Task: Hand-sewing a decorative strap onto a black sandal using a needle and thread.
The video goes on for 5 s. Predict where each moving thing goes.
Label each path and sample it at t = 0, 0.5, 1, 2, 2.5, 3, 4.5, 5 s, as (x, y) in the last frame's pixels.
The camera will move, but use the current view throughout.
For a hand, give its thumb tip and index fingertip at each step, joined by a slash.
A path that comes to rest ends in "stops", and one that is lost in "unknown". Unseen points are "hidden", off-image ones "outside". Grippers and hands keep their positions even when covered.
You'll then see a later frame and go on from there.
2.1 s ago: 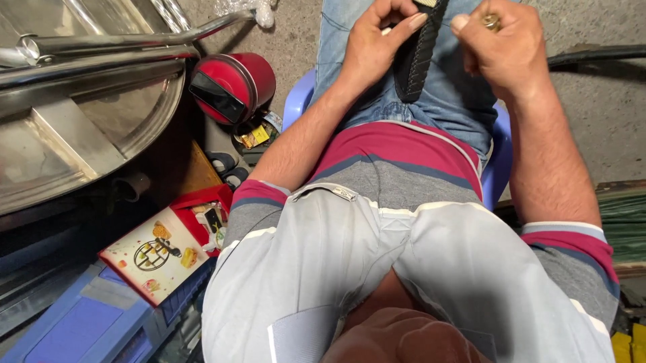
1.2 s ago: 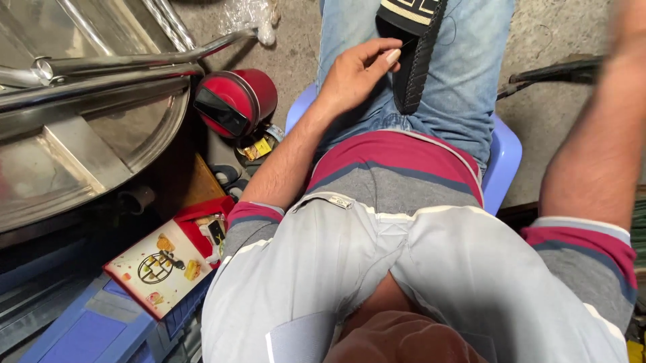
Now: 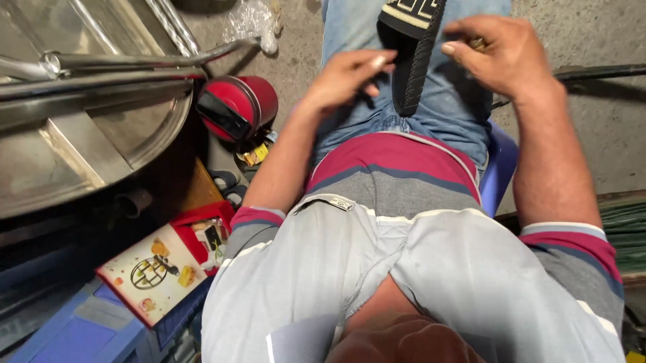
brass-handled sewing awl: (478, 43) (446, 39) (443, 37) hidden hidden (487, 17) hidden (465, 43)
small white thread bobbin: (362, 51) (343, 35) hidden hidden (379, 56) hidden hidden (370, 68)
left hand: (378, 62)/(389, 49) (387, 56)/(386, 42) (411, 38)/(410, 40) (387, 80)/(393, 78) (405, 44)/(386, 38) (403, 51)/(403, 36) (394, 58)/(396, 39) (399, 57)/(401, 31)
right hand: (450, 43)/(452, 29) (455, 48)/(436, 32) (457, 48)/(434, 31) (438, 38)/(434, 29) (442, 39)/(436, 27) (508, 37)/(484, 15) (520, 24)/(511, 22) (444, 39)/(443, 37)

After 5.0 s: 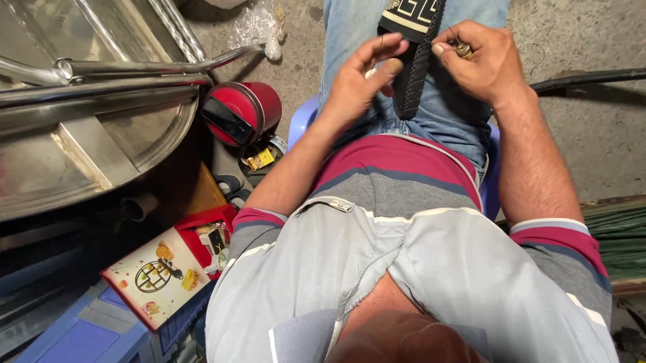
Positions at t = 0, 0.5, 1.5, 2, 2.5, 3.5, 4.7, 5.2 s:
brass-handled sewing awl: (463, 49) (464, 52) (436, 38) (438, 37) (440, 36) hidden (451, 27) (445, 44)
left hand: (398, 62)/(401, 37) (400, 57)/(399, 63) (415, 48)/(416, 46) (424, 48)/(425, 47) (424, 50)/(424, 48) (396, 59)/(402, 51) (433, 52)/(433, 27) (414, 52)/(418, 47)
right hand: (442, 46)/(442, 43) (439, 48)/(438, 46) (459, 52)/(438, 34) (447, 53)/(439, 33) (453, 43)/(439, 34) (440, 43)/(437, 33) (486, 50)/(458, 22) (429, 42)/(446, 51)

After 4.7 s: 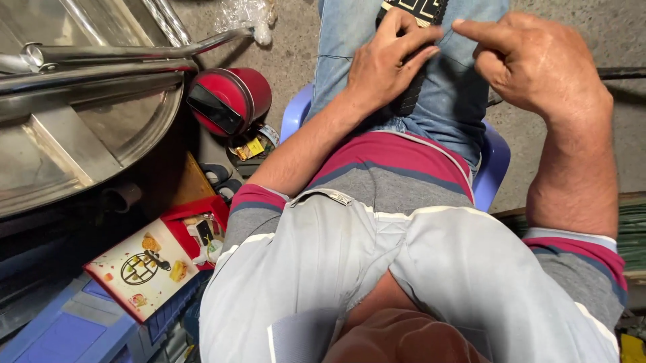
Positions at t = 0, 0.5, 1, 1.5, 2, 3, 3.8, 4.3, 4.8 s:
brass-handled sewing awl: (454, 27) (446, 44) (595, 48) (467, 43) (473, 42) (439, 34) hidden hidden hidden
small white thread bobbin: hidden hidden (381, 52) (382, 61) (383, 68) (350, 38) (395, 49) (392, 50) (390, 50)
left hand: (435, 53)/(436, 27) (416, 53)/(420, 48) (408, 66)/(409, 56) (401, 66)/(409, 68) (411, 58)/(404, 41) (394, 58)/(393, 34) (428, 38)/(428, 41) (396, 70)/(399, 69) (416, 43)/(396, 39)
right hand: (488, 53)/(461, 22) (431, 41)/(447, 51) outside/(609, 10) (447, 36)/(451, 37) (448, 36)/(448, 35) (458, 49)/(442, 31) (445, 30)/(445, 25) (446, 40)/(444, 28) (450, 36)/(446, 22)

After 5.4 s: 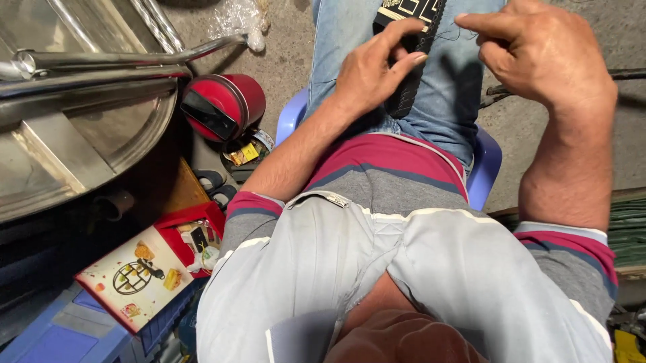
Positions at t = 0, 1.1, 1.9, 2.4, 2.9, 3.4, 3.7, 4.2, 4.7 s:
black sandal with patterned strap: (411, 42) (412, 46) (410, 45) (407, 57) (403, 60) (398, 64) (400, 58) (403, 50) (405, 52)
brass-handled sewing awl: (459, 22) (591, 46) (467, 48) (465, 54) (450, 61) (444, 83) (483, 96) (430, 51) (425, 48)
left hand: (421, 59)/(419, 28) (403, 67)/(408, 59) (380, 80)/(389, 104) (401, 60)/(403, 69) (408, 33)/(403, 51) (384, 60)/(388, 60) (260, 66)/(256, 78) (397, 59)/(392, 63) (404, 61)/(399, 69)
right hand: (493, 41)/(466, 17) outside/(635, 20) (442, 41)/(442, 39) (439, 45)/(438, 44) (430, 52)/(428, 45) (417, 81)/(418, 77) (471, 110)/(469, 93) (447, 66)/(430, 48) (450, 62)/(427, 45)

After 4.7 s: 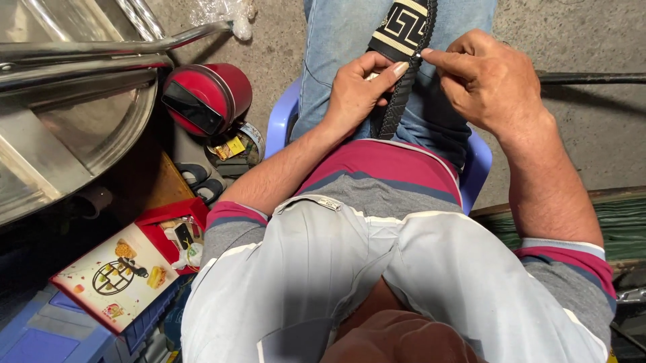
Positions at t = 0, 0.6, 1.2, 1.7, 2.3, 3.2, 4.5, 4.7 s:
black sandal with patterned strap: (402, 55) (407, 60) (401, 62) (428, 66) (596, 52) (418, 63) (410, 72) (410, 71)
small white thread bobbin: (371, 76) hidden hidden hidden hidden hidden hidden (378, 95)
left hand: (403, 67)/(397, 75) (413, 72)/(409, 77) (407, 71)/(400, 78) (404, 67)/(393, 32) (542, 108)/(578, 46) (397, 120)/(397, 77) (404, 75)/(382, 81) (410, 88)/(387, 97)
right hand: (449, 71)/(427, 52) (445, 67)/(430, 53) (421, 52)/(432, 59) (492, 28)/(492, 23) outside (453, 68)/(447, 54) (443, 68)/(438, 59) (437, 72)/(434, 58)

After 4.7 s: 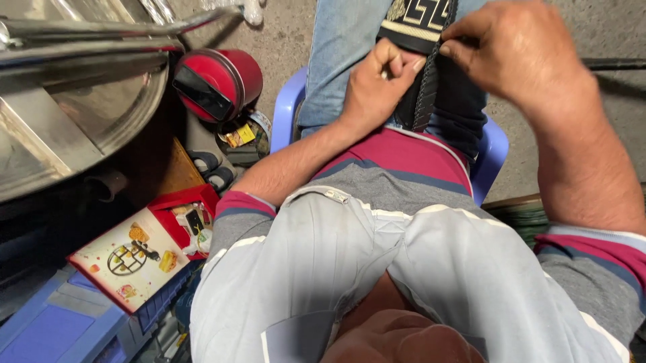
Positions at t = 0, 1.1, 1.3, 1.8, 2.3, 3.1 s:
brass-handled sewing awl: hidden (474, 56) (472, 50) (447, 50) (461, 47) (482, 44)
small white thread bobbin: (385, 74) hidden hidden hidden (374, 82) (354, 144)
left hand: (418, 66)/(394, 76) (427, 54)/(431, 50) (428, 63)/(431, 56) (430, 77)/(435, 65) (399, 74)/(403, 59) (359, 114)/(372, 121)
right hand: (448, 49)/(445, 34) (449, 47)/(453, 45) (445, 52)/(455, 50) (444, 54)/(468, 50) (630, 44)/(640, 48) (452, 42)/(456, 42)

